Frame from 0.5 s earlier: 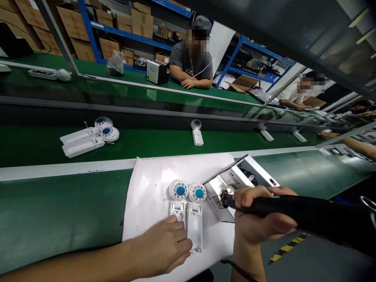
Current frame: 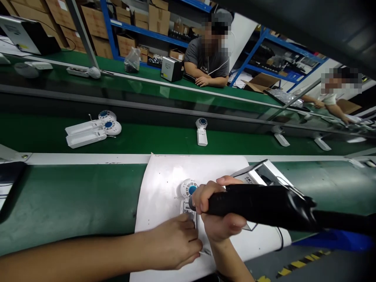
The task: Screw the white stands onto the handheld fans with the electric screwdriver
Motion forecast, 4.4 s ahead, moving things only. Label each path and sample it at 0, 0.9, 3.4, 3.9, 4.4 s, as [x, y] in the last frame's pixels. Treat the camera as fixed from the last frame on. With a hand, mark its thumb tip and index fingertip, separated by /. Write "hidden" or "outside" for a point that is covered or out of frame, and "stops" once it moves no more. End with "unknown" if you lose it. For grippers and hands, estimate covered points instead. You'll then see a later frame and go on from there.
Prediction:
black electric screwdriver: [258, 205] [311, 225] outside hidden hidden
white handheld fan with blue center: [201, 132] [201, 132] [127, 129] [120, 152] [108, 198]
right hand: [250, 229]/[224, 186] [288, 239]/[262, 187] outside [280, 196]/[285, 187] [275, 194]/[281, 189]

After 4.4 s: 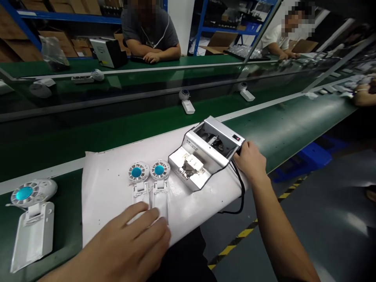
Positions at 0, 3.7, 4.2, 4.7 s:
black electric screwdriver: hidden hidden [176, 218] [131, 176]
left hand: [160, 244]/[167, 236] [129, 203]/[151, 219] [129, 203]/[150, 220] [146, 242]/[141, 237]

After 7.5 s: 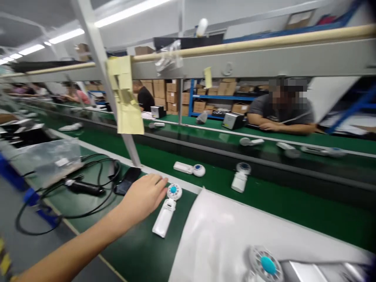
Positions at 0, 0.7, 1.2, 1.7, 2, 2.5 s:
silver screw feeder box: [326, 273] [326, 273] [326, 273] outside outside outside
white handheld fan with blue center: [263, 268] [263, 268] [263, 268] [262, 280] [225, 224] [237, 227]
white handheld fan with blue center: [240, 177] [224, 193] [212, 233] [217, 223] stops
left hand: [167, 190]/[169, 185] [225, 217]/[222, 217] [194, 268]/[203, 273] outside [212, 264]/[232, 273] outside/[317, 260]

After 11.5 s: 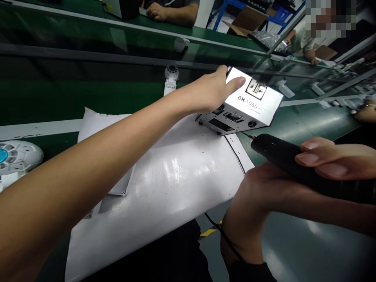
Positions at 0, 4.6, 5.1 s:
black electric screwdriver: [305, 164] hidden [260, 129]
silver screw feeder box: [242, 104] [222, 134] [224, 132]
left hand: [247, 77]/[232, 80] [232, 106]/[230, 115] unknown

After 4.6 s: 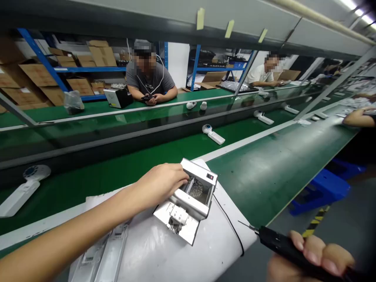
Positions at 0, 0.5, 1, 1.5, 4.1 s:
black electric screwdriver: hidden [234, 175] [225, 179] [216, 183] hidden
white handheld fan with blue center: [91, 255] [91, 255] [91, 255] [87, 229] [127, 209]

